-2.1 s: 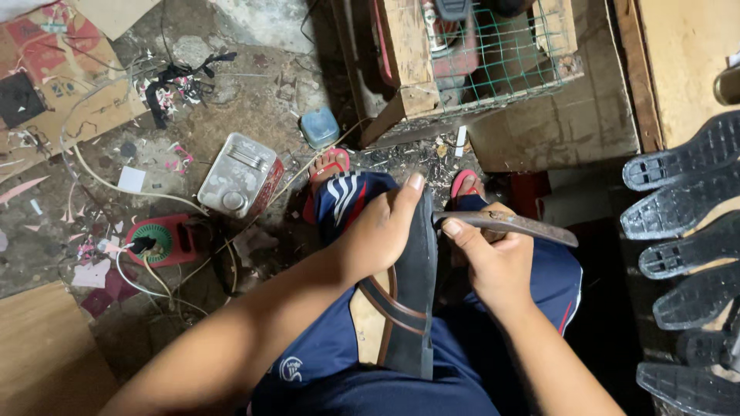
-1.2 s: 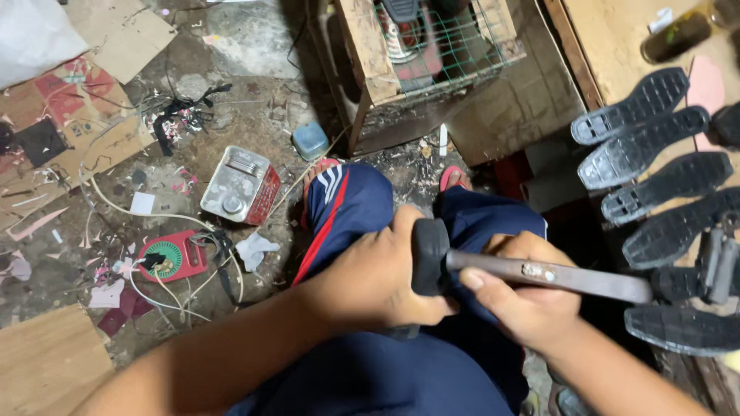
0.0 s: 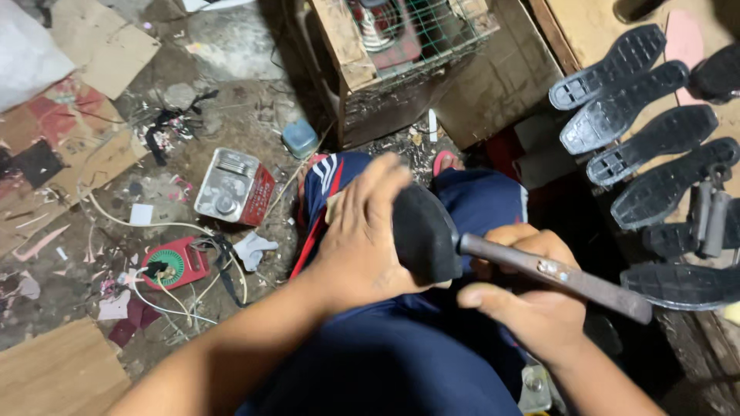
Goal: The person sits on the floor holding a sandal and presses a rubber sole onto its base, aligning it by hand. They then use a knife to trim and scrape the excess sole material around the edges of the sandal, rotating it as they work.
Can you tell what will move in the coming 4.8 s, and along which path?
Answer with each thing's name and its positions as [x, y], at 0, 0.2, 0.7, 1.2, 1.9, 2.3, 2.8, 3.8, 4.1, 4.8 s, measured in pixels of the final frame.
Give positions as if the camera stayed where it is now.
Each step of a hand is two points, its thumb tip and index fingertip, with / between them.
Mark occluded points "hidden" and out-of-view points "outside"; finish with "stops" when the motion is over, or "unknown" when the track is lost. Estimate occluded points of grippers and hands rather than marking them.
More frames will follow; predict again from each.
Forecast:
black shoe with brown straps on a wooden last: [414, 231] [427, 261] [431, 257] [405, 238] [410, 246] [409, 242] [405, 246] [418, 247] [418, 245] [414, 242]
cobbler's hammer with wooden handle: [549, 272] [567, 303] [558, 291] [511, 244] [517, 270] [506, 246] [483, 225] [553, 318] [540, 305] [503, 234]
left hand: [435, 278]/[397, 172] [421, 309]/[436, 215] [448, 299]/[451, 243] [444, 299]/[448, 249] [416, 278]/[416, 220] [420, 282]/[413, 223] [409, 288]/[409, 231] [404, 189]/[380, 177] [406, 178]/[381, 166] [408, 181]/[389, 169]
right hand: [474, 298]/[513, 279] [495, 315]/[529, 306] [499, 296]/[519, 299] [461, 266]/[478, 264] [470, 286]/[498, 285] [459, 273]/[488, 267] [438, 264]/[459, 254] [507, 327]/[526, 327] [490, 311]/[518, 315] [456, 261]/[476, 256]

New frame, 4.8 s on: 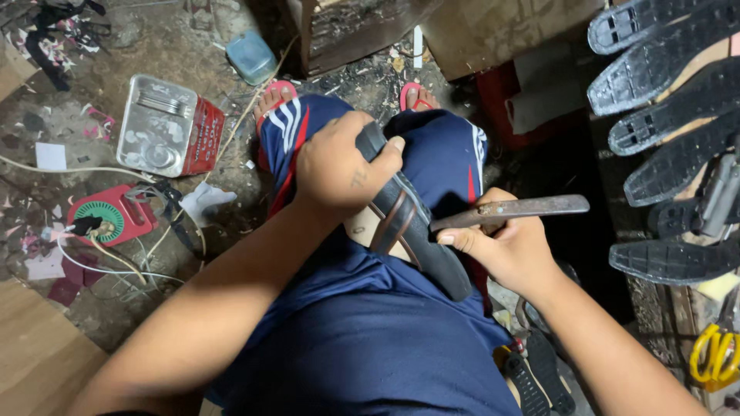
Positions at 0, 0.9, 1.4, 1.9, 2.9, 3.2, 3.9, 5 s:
black shoe with brown straps on a wooden last: [401, 220] [391, 172] [423, 176] [422, 172] [426, 177] [426, 169] [432, 169] [427, 176]
cobbler's hammer with wooden handle: [503, 210] [514, 167] outside [628, 300] [592, 218] [456, 180] [558, 241] outside
left hand: [397, 144]/[372, 124] [357, 131]/[340, 98] [374, 145]/[354, 128] [369, 150]/[352, 134] [374, 152]/[357, 137] [382, 157]/[365, 131] [381, 201]/[402, 156] [418, 214]/[496, 151]
right hand: [448, 239]/[469, 232] [473, 199]/[474, 181] [529, 287]/[535, 252] [476, 281]/[492, 243] [507, 296]/[514, 263] [456, 270]/[471, 254] [489, 276]/[511, 262] [596, 336]/[596, 311]

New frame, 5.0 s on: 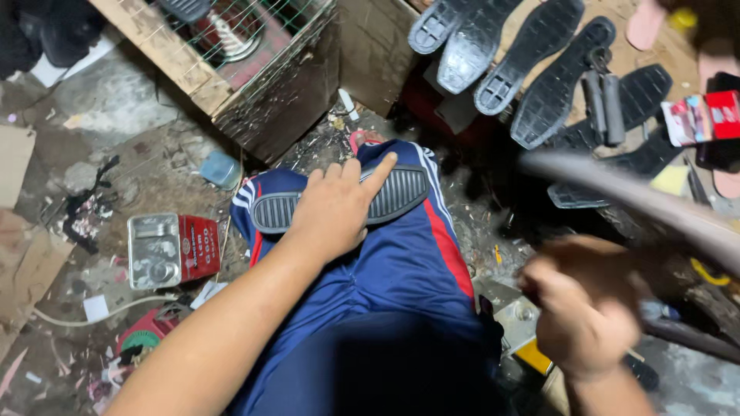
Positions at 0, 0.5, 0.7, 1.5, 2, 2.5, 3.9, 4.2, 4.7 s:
cobbler's hammer with wooden handle: [659, 208] [605, 245] [526, 163] [685, 257] [514, 208] [489, 152] [365, 207] [360, 179] [349, 194]
left hand: [358, 232]/[389, 156] [357, 226]/[391, 155] [354, 222]/[391, 157] [357, 227]/[359, 169] [356, 223]/[364, 175] [297, 214]/[276, 194] [299, 196]/[280, 181] [297, 199]/[283, 183] [314, 237]/[290, 188]
right hand: [525, 271]/[530, 251] [495, 251]/[495, 246] [491, 238]/[496, 234] [530, 244]/[529, 233] [444, 258]/[457, 248] [486, 247]/[491, 222] [406, 265]/[420, 246] [386, 245]/[413, 230] [374, 257]/[383, 238]

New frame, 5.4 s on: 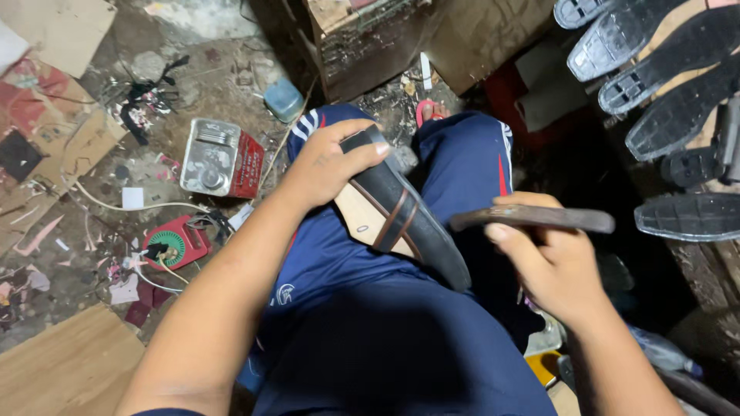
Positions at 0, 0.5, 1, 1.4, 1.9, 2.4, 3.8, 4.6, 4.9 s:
cobbler's hammer with wooden handle: [526, 216] [479, 166] [529, 167] [527, 262] [496, 274] [490, 283] [461, 231] [481, 237] [481, 243]
left hand: [382, 152]/[385, 139] [378, 152]/[380, 137] [379, 149]/[383, 134] [381, 148]/[384, 135] [382, 146]/[382, 133] [381, 149]/[382, 137] [366, 144]/[376, 141] [376, 194]/[378, 134] [413, 212]/[413, 142]
right hand: [498, 236]/[504, 209] [449, 187]/[459, 183] [491, 200]/[497, 168] [502, 275]/[515, 224] [462, 261]/[467, 230] [462, 265]/[461, 236] [427, 225]/[449, 227] [434, 227]/[456, 229] [435, 222]/[458, 225]

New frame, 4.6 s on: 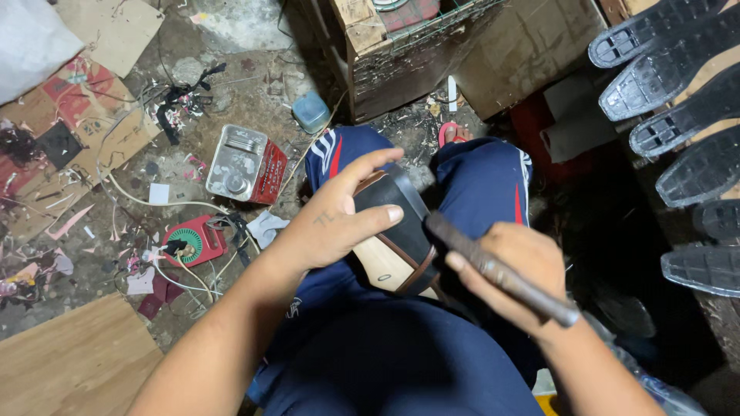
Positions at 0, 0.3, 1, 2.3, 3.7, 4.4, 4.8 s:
black shoe with brown straps on a wooden last: [399, 240] [415, 241] [471, 277] [392, 204] [387, 209] [416, 223] [418, 221]
cobbler's hammer with wooden handle: [497, 272] [497, 279] [598, 268] [482, 282] [499, 227] [547, 332] [515, 309]
left hand: [395, 218]/[401, 159] [430, 241]/[436, 171] [476, 328]/[496, 239] [407, 240]/[414, 163] [447, 285]/[431, 225] [400, 151]/[367, 132] [406, 148]/[375, 134]
right hand: [450, 256]/[472, 261] [451, 253]/[475, 258] [547, 273]/[541, 270] [441, 259]/[469, 259] [458, 237]/[454, 216] [509, 313]/[523, 313] [488, 284]/[505, 290]

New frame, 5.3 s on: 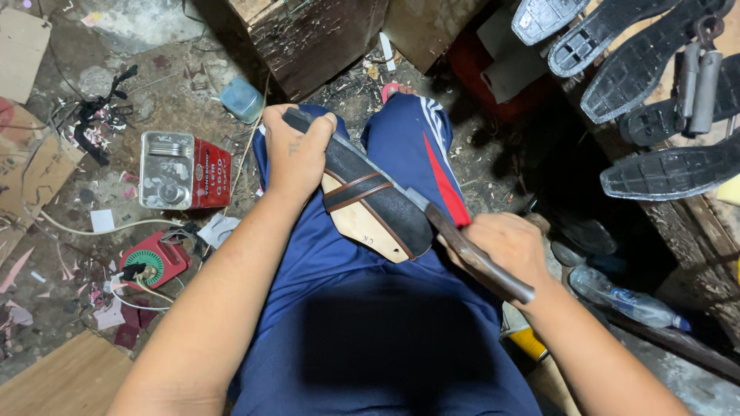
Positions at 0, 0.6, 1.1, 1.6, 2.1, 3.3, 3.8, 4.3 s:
black shoe with brown straps on a wooden last: [361, 191] [384, 190] [375, 202] stops
cobbler's hammer with wooden handle: [476, 254] [519, 254] [494, 284] [465, 282] [468, 264] [487, 307] [454, 272] [512, 314]
left hand: [328, 118]/[295, 109] [368, 123]/[330, 92] [376, 129]/[341, 103] [372, 128]/[331, 98] [373, 132]/[334, 101] [367, 130]/[333, 106] [365, 129]/[323, 105] [356, 132]/[321, 113]
right hand: [442, 244]/[464, 247] [498, 263]/[505, 237] [458, 288]/[487, 286] [442, 281]/[463, 270] [441, 276]/[462, 263] [450, 294]/[482, 295] [425, 261]/[454, 266] [480, 300]/[491, 292]

